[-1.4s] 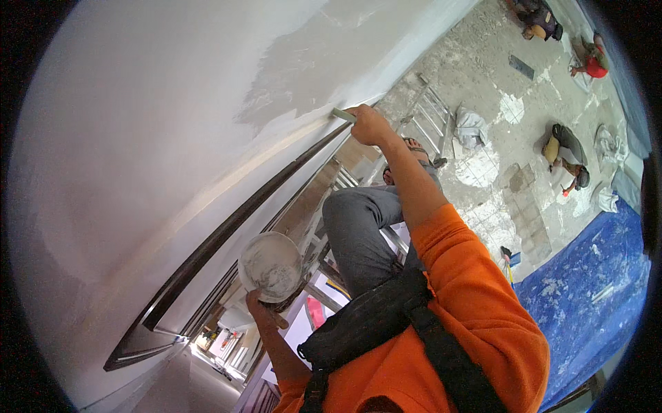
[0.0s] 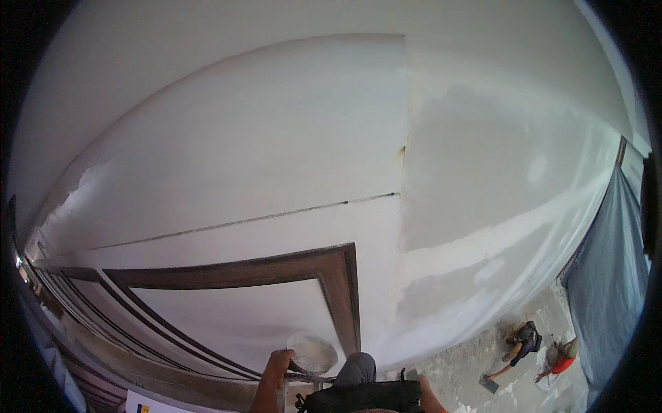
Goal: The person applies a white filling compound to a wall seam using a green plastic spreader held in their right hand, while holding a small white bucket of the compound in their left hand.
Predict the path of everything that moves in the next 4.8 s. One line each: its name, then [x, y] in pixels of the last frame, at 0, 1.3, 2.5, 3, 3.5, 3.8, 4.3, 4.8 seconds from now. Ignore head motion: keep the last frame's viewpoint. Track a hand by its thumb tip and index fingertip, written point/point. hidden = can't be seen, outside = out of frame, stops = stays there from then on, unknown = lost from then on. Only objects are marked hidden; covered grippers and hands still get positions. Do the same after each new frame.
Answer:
green plastic spreader: [412, 376] [379, 252] [212, 109] [178, 118] [187, 111] [152, 130] [238, 92] [386, 75]
right hand: [408, 386]/[411, 382] [371, 278]/[390, 222] [236, 131]/[218, 106] [198, 137]/[184, 122] [200, 135]/[198, 115] [169, 145]/[161, 133] [256, 114]/[249, 97] [406, 99]/[393, 79]

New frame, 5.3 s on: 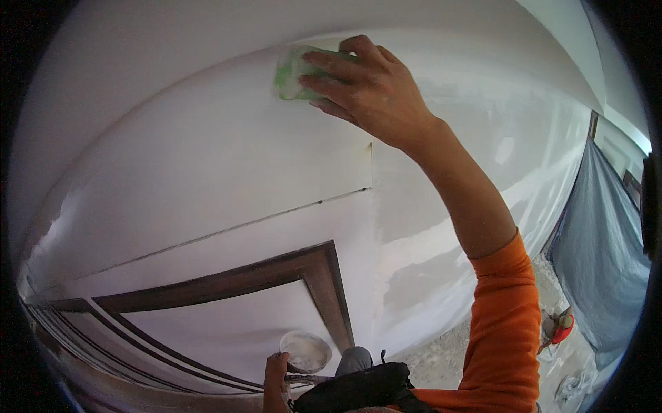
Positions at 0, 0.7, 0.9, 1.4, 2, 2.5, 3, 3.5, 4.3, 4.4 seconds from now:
green plastic spreader: [308, 74] [431, 83] [432, 135] [390, 211] [386, 336] [248, 283] [149, 167] [114, 169] [152, 151] [152, 150]
small white bucket of compound: [305, 352] [304, 353] [310, 352] [305, 351] [315, 349] [314, 344] stops
left hand: [288, 356]/[289, 359] [287, 357]/[287, 362] [290, 354]/[291, 359] [289, 355]/[290, 355] [299, 354]/[298, 357] [301, 349]/[300, 352] [299, 347]/[298, 349] stops
right hand: [324, 101]/[309, 81] [451, 96]/[444, 96] [460, 126]/[430, 132] [416, 200]/[389, 208] [392, 325]/[384, 333] [268, 301]/[254, 280] [172, 179]/[147, 169] [129, 179]/[116, 167] [174, 165]/[155, 151] [173, 164]/[154, 151]

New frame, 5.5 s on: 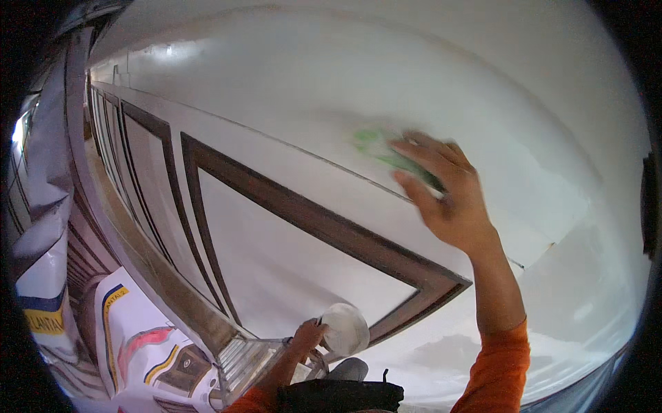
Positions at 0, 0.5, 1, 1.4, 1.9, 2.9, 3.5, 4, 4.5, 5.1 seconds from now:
green plastic spreader: [390, 155] [416, 300] [481, 152] [490, 189] [489, 179] [444, 166] [451, 134] [464, 106] [471, 105] [468, 116]
right hand: [403, 176]/[400, 150] [433, 305]/[422, 303] [480, 179]/[499, 138] [524, 181]/[486, 177] [501, 191]/[489, 179] [447, 201]/[455, 134] [449, 167]/[471, 102] [468, 136]/[465, 97] [473, 135]/[478, 102] [470, 151]/[481, 116]

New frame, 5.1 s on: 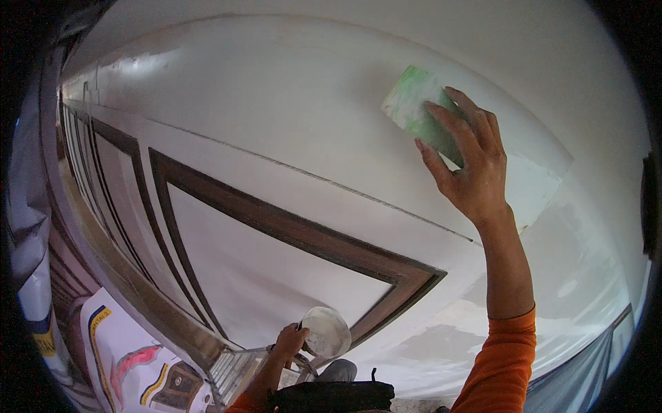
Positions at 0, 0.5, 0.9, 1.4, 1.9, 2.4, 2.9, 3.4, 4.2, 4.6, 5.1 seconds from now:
green plastic spreader: [421, 110] [392, 103] [370, 95] [305, 51] [281, 45] [299, 40] [377, 58] [460, 99] [379, 60] [466, 109] [348, 69]
right hand: [426, 144]/[434, 108] [417, 113]/[410, 98] [373, 124]/[375, 78] [313, 79]/[309, 49] [292, 65]/[287, 49] [308, 55]/[310, 46] [389, 80]/[390, 68] [460, 124]/[460, 102] [394, 86]/[390, 70] [473, 139]/[472, 113] [364, 96]/[353, 73]

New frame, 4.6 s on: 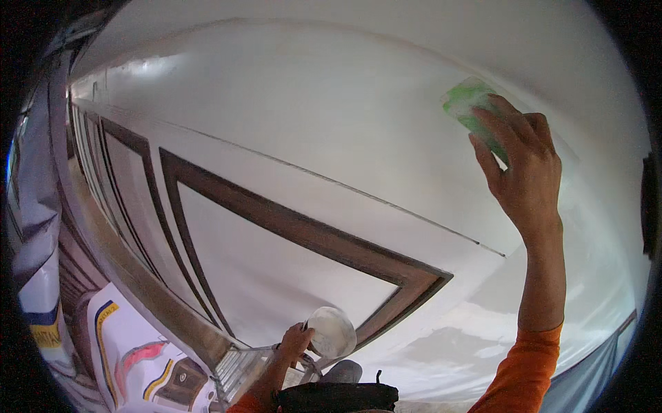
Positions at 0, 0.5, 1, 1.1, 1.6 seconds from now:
green plastic spreader: [475, 112] [357, 73] [293, 47] [287, 47] [302, 54]
right hand: [482, 142]/[481, 116] [373, 99]/[362, 77] [303, 60]/[299, 47] [298, 57]/[295, 45] [325, 62]/[326, 51]

